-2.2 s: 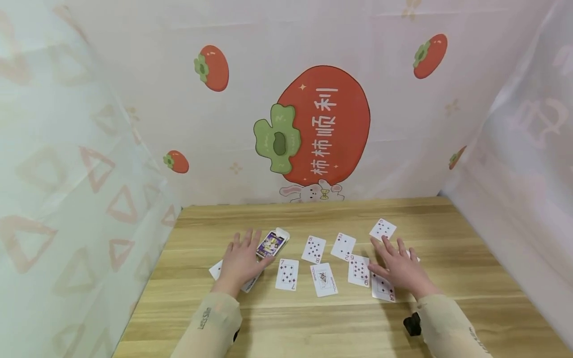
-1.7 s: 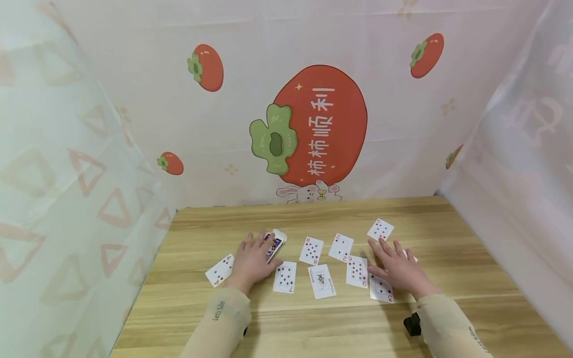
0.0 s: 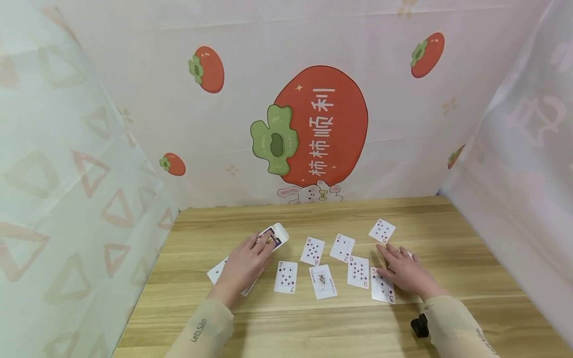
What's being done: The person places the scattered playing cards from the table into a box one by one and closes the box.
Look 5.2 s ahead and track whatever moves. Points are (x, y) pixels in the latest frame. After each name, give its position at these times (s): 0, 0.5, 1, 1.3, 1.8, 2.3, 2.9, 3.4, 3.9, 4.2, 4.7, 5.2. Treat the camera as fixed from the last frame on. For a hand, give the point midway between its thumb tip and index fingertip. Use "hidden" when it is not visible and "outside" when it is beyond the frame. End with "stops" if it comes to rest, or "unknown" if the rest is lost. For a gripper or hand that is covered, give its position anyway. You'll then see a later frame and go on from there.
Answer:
ace of diamonds card: (408, 260) (408, 260) (402, 266) (402, 267) (404, 268) (407, 272) (409, 276) (408, 272) (410, 274) (410, 273) (411, 269) (409, 266)
left hand: (269, 251) (259, 257) (262, 261) (266, 262) (269, 261) stops
right hand: (374, 259) (389, 259) (398, 262) (398, 261) (400, 265) (401, 271) (406, 277) (404, 275) (406, 276) (406, 274) (408, 267) (406, 258)

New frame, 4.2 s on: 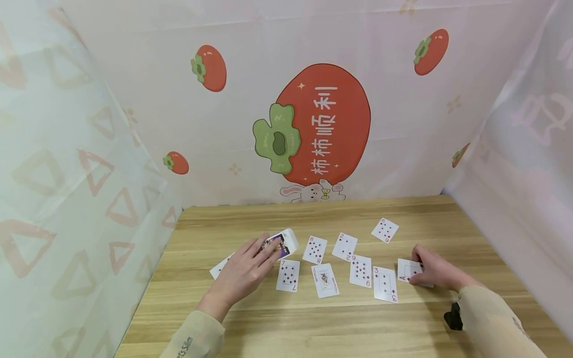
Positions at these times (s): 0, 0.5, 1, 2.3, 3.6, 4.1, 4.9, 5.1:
purple and white card box: (279, 245) (280, 245) (280, 247) (294, 253) (304, 257) stops
ace of diamonds card: (412, 271) (412, 267) (410, 263) (380, 253) (349, 251) (345, 251) stops
left hand: (273, 258) (273, 258) (272, 260) (289, 265) (304, 266) stops
right hand: (409, 274) (411, 267) (409, 258) (384, 248) (351, 246) (347, 246) stops

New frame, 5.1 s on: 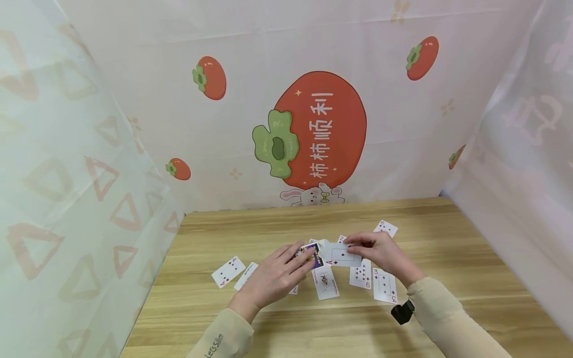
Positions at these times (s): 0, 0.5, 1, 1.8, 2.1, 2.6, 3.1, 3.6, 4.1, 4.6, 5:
purple and white card box: (306, 258) (308, 260) (311, 262) (315, 263) (315, 264) (314, 264) (315, 265) (315, 265) (309, 264) stops
ace of diamonds card: (342, 255) (340, 255) (335, 258) (331, 258) hidden hidden hidden hidden hidden hidden hidden
right hand: (342, 249) (339, 249) (333, 249) (324, 252) (324, 254) (326, 252) (321, 253) (321, 256) (339, 251) (364, 246) (374, 242)

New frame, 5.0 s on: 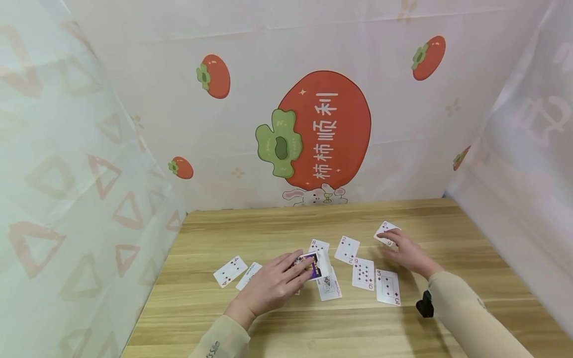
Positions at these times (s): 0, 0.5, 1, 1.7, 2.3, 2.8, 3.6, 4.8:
nine of diamonds card: (388, 232) (386, 233) (389, 235) (389, 249) (391, 247) (390, 247) (390, 237) (382, 233)
right hand: (377, 244) (380, 244) (381, 248) (389, 259) (384, 246) (387, 247) (388, 243) (386, 230)

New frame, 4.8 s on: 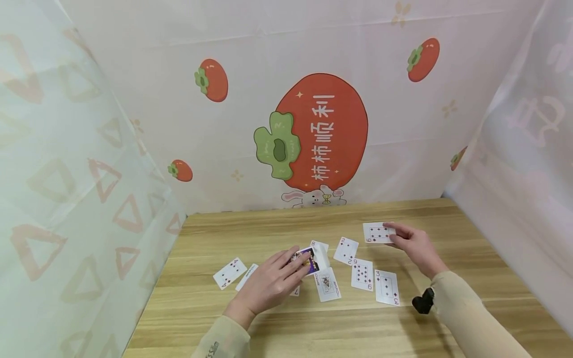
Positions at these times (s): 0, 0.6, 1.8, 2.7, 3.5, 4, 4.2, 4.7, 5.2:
nine of diamonds card: (380, 233) (367, 229) (338, 242) (335, 248) stops
right hand: (384, 230) (372, 225) (345, 236) (341, 241) stops

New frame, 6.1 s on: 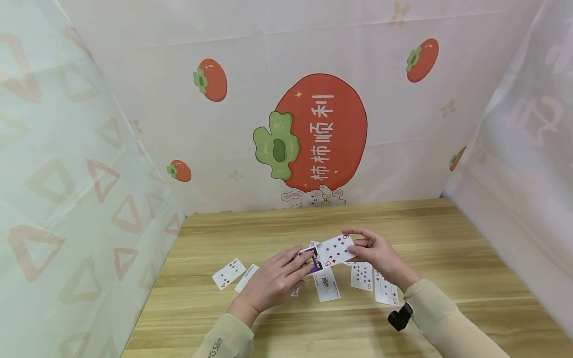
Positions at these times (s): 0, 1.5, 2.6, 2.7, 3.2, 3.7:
nine of diamonds card: (337, 251) (333, 255) (326, 255) stops
right hand: (342, 242) (336, 249) (326, 258) (326, 258) (327, 256) (324, 263)

